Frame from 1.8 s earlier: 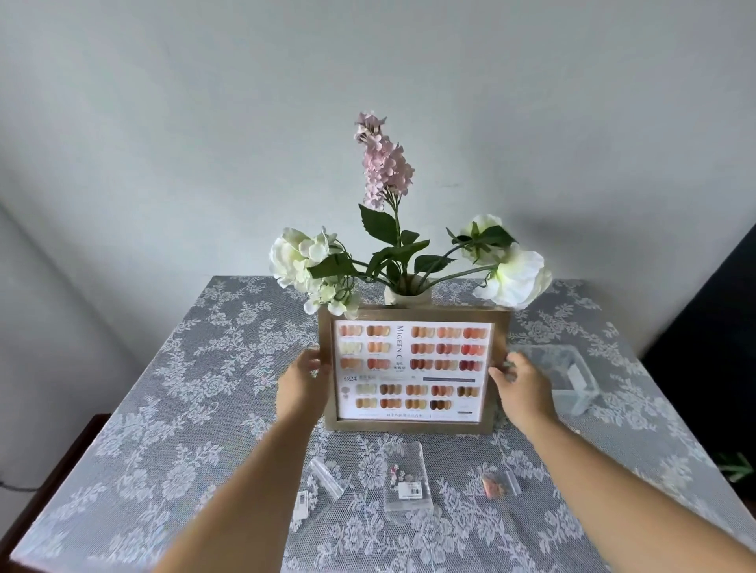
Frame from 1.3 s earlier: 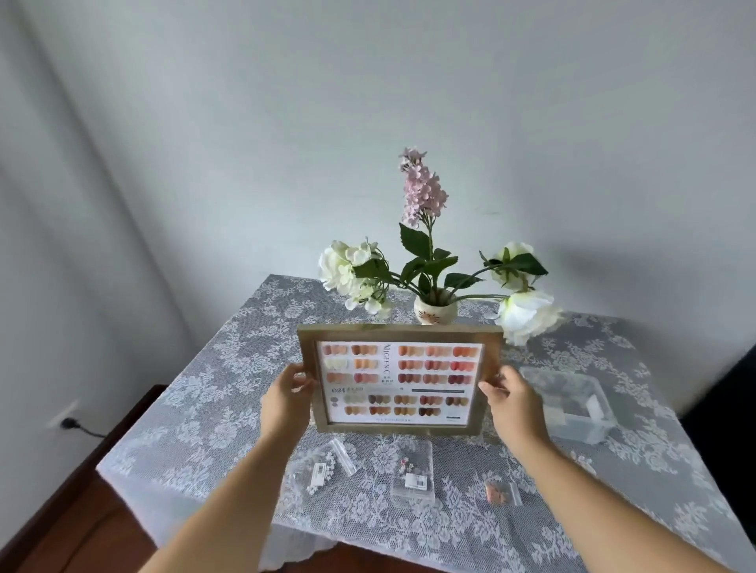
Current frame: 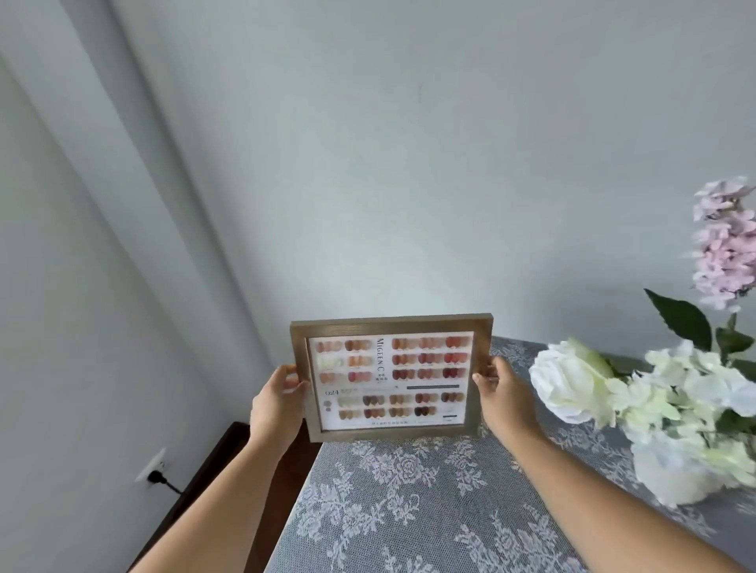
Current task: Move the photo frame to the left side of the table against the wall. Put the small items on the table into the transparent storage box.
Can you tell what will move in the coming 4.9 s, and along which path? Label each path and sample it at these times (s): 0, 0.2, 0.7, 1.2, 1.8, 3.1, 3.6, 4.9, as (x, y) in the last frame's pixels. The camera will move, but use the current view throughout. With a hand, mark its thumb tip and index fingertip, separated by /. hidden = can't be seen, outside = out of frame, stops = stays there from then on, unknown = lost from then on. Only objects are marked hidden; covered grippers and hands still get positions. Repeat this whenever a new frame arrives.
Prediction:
gold photo frame with nail color chart: (393, 378) (406, 349) (436, 310) (438, 321) (440, 329) stops
left hand: (303, 380)/(306, 371) (325, 345)/(329, 337) (371, 303)/(374, 297) (373, 311)/(377, 306) (377, 322)/(380, 310) outside/(535, 544) outside outside
right hand: (476, 372)/(480, 367) (481, 351)/(487, 347) (504, 319)/(507, 317) (507, 329)/(507, 326) (509, 339)/(514, 332) outside/(650, 570) outside outside

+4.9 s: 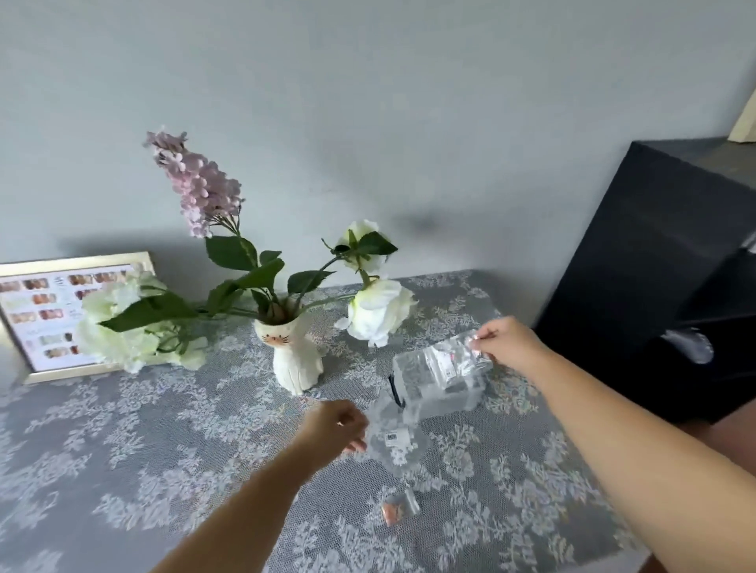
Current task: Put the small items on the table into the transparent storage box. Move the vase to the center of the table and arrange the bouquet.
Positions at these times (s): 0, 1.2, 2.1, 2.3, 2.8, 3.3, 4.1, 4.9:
small bag of orange pieces: (398, 508) (398, 508) (398, 508) (398, 508) (403, 487) (437, 375) hidden (415, 388)
left hand: (359, 424)/(360, 429) (413, 369)/(422, 373) (404, 452)/(401, 432) (408, 512)/(399, 469) (416, 486)/(412, 484) (429, 364)/(426, 364) (353, 398)/(343, 383) (297, 384)/(279, 354)
right hand: (470, 347)/(472, 343) (479, 388)/(476, 384) (463, 385)/(463, 380) (463, 396)/(462, 392) (465, 398)/(463, 393) (468, 389)/(466, 390) (393, 400)/(390, 388) (297, 382)/(313, 344)

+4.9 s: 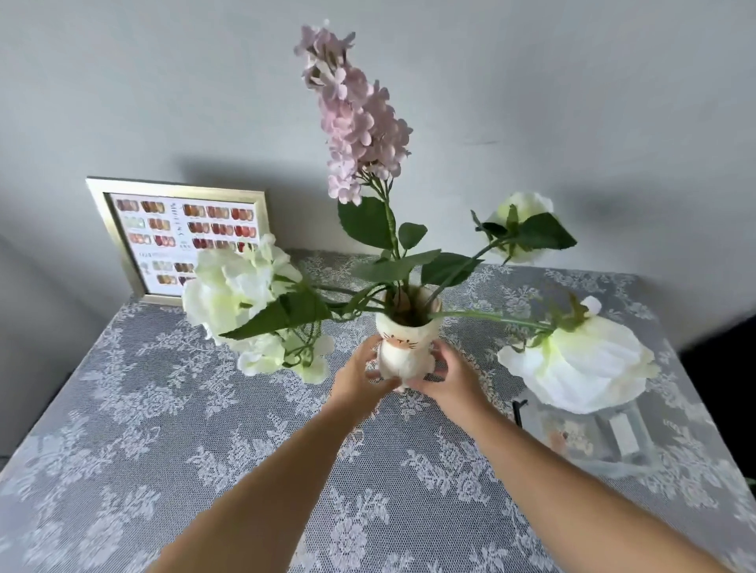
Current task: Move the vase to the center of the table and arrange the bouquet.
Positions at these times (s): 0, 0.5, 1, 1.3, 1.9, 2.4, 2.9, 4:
white cat-shaped vase: (406, 347) (405, 301) (399, 248) (398, 250) (401, 267) stops
bouquet of white and pink flowers: (396, 254) (399, 204) (391, 160) (391, 168) (392, 169) (392, 169) (389, 169) (395, 179)
left hand: (402, 383)/(386, 339) (398, 340)/(384, 296) (397, 286)/(380, 248) (399, 286)/(381, 251) (396, 298)/(373, 253) (384, 274)/(379, 261) (318, 195)/(262, 169) (375, 193)/(370, 184)
right hand: (405, 383)/(427, 337) (402, 339)/(423, 295) (397, 286)/(414, 251) (399, 288)/(412, 255) (404, 289)/(420, 254) (452, 254)/(454, 242) (530, 210)/(574, 199) (456, 191)/(469, 192)

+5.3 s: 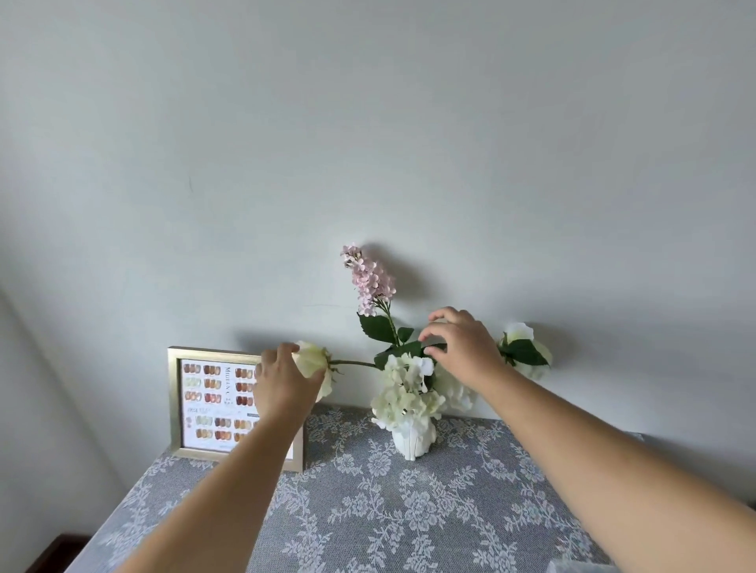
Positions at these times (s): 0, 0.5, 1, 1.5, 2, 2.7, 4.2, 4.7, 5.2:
left hand: (321, 368)/(296, 349) (306, 366)/(303, 369) (349, 336)/(350, 333) (384, 360)/(397, 359) (396, 357)/(381, 342) (412, 383)/(388, 351) (403, 389)/(381, 349) stops
right hand: (426, 348)/(419, 341) (408, 345)/(405, 343) (399, 319)/(406, 327) (398, 325)/(404, 336) (458, 316)/(461, 318) (520, 354)/(534, 346) (425, 352)/(429, 353) (495, 320)/(513, 313) (479, 357)/(483, 365)

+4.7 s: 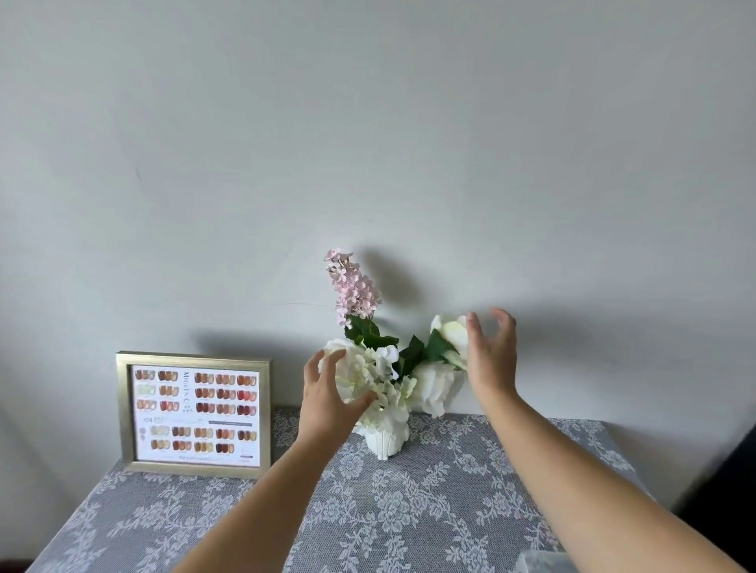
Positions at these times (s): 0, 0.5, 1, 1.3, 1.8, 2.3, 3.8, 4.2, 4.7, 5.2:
left hand: (375, 391)/(347, 349) (373, 392)/(349, 349) (376, 390)/(355, 344) (378, 399)/(363, 345) (360, 392)/(340, 343) (358, 398)/(334, 344) (381, 400)/(345, 349) (372, 396)/(346, 350) (376, 397)/(345, 344) (379, 403)/(342, 344)
right hand: (467, 317)/(484, 310) (451, 354)/(455, 363) (407, 355)/(418, 360) (401, 362)/(403, 365) (398, 360)/(398, 366) (418, 363)/(429, 341) (378, 313)/(381, 320) (366, 325)/(379, 321) (375, 327)/(385, 326) (402, 349)/(400, 322)

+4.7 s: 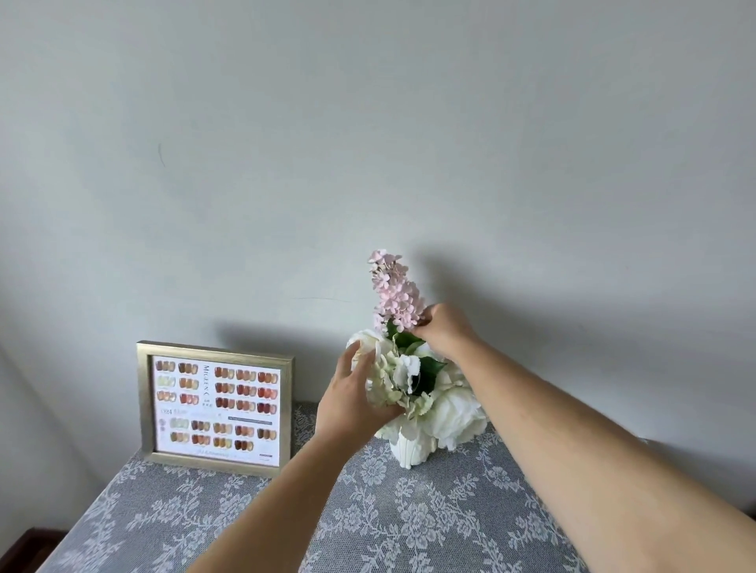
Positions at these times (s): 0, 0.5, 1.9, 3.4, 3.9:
left hand: (407, 407)/(373, 346) (410, 414)/(370, 347) (392, 414)/(370, 357) (402, 417)/(366, 339) (410, 454)/(392, 395)
right hand: (405, 329)/(416, 327) (437, 355)/(435, 325) (457, 426)/(468, 396) (420, 386)/(453, 330) (426, 445)/(482, 396)

